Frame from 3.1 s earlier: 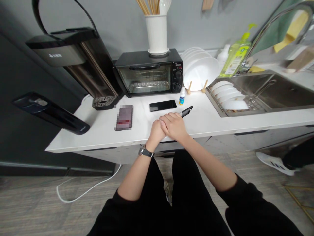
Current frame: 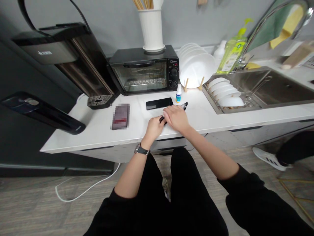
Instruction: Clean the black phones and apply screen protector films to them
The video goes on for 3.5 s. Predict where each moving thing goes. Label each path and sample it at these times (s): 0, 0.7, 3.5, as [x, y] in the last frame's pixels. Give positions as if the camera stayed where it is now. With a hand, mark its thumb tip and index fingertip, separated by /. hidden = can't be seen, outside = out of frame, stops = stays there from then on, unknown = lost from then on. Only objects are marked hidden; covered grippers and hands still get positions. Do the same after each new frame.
grey cleaning cloth: [180, 107] [169, 112] [169, 111]
right hand: [164, 111]/[165, 114] [157, 118]/[156, 116] [158, 119]/[155, 116]

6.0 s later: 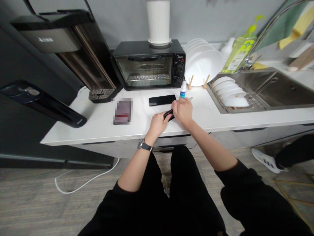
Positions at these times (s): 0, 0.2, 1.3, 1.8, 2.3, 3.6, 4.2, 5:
black phone with oval camera: [171, 114] [172, 113] [177, 108] [175, 112] [179, 108] [179, 116] [169, 119] [179, 115]
grey cleaning cloth: [186, 100] [178, 107] [176, 106] [196, 104] hidden [194, 107] [182, 112] [170, 115]
right hand: [172, 101]/[172, 109] [159, 112]/[161, 116] [160, 108]/[160, 113] [202, 92]/[198, 103] unknown

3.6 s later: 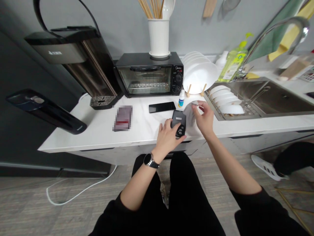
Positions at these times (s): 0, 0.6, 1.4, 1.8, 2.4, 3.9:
black phone with oval camera: [179, 123] [169, 126] [178, 122] [174, 125] [178, 124] [178, 123]
grey cleaning cloth: [193, 114] [181, 119] [170, 122] [184, 119] [173, 123] [172, 123]
left hand: [185, 136]/[180, 123] [166, 134]/[163, 113] [164, 134]/[164, 116] [167, 134]/[167, 118] [168, 135]/[165, 116] [167, 134]/[162, 113]
right hand: [194, 104]/[194, 106] [171, 127]/[171, 117] [159, 131]/[161, 119] [180, 127]/[179, 117] [175, 137]/[171, 126] [171, 142]/[172, 127]

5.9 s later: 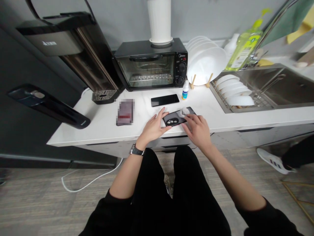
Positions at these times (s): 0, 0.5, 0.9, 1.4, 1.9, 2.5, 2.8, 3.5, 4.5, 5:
black phone with oval camera: [179, 117] [180, 116] [177, 117] [181, 116] [178, 116] [178, 117] [176, 118] [168, 102] stops
black phone with barcode label: [165, 100] [165, 100] [165, 100] [165, 100] [165, 100] [165, 100] [165, 100] [167, 100] [171, 119] [179, 119]
grey cleaning cloth: [185, 113] [168, 117] [185, 113] [170, 115] [191, 107] [190, 109] [188, 109] [195, 112] [189, 106] [193, 111]
left hand: [171, 127]/[167, 107] [169, 127]/[165, 107] [171, 127]/[167, 107] [169, 127]/[166, 108] [171, 127]/[167, 107] [171, 127]/[167, 109] [170, 127]/[169, 111] [167, 105]/[165, 95] [169, 105]/[179, 119] [178, 131]/[176, 112]
right hand: [182, 124]/[182, 117] [163, 131]/[164, 119] [186, 117]/[185, 112] [166, 124]/[167, 115] [183, 121]/[186, 110] [178, 126]/[182, 113] [181, 127]/[182, 115] [194, 122]/[192, 121] [191, 106]/[185, 105] [189, 111]/[188, 109]

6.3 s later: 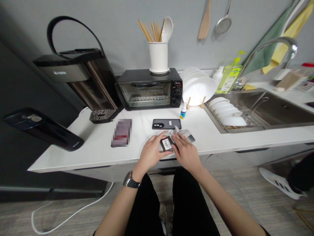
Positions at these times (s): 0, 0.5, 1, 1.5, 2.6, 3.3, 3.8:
grey cleaning cloth: [178, 134] [202, 119] [167, 140] [186, 135] [168, 143] [168, 140] [186, 131]
right hand: [174, 145]/[170, 137] [206, 123]/[204, 119] [163, 155]/[161, 143] [180, 146]/[183, 133] [158, 164]/[160, 147] [157, 161]/[162, 142] [179, 144]/[185, 131]

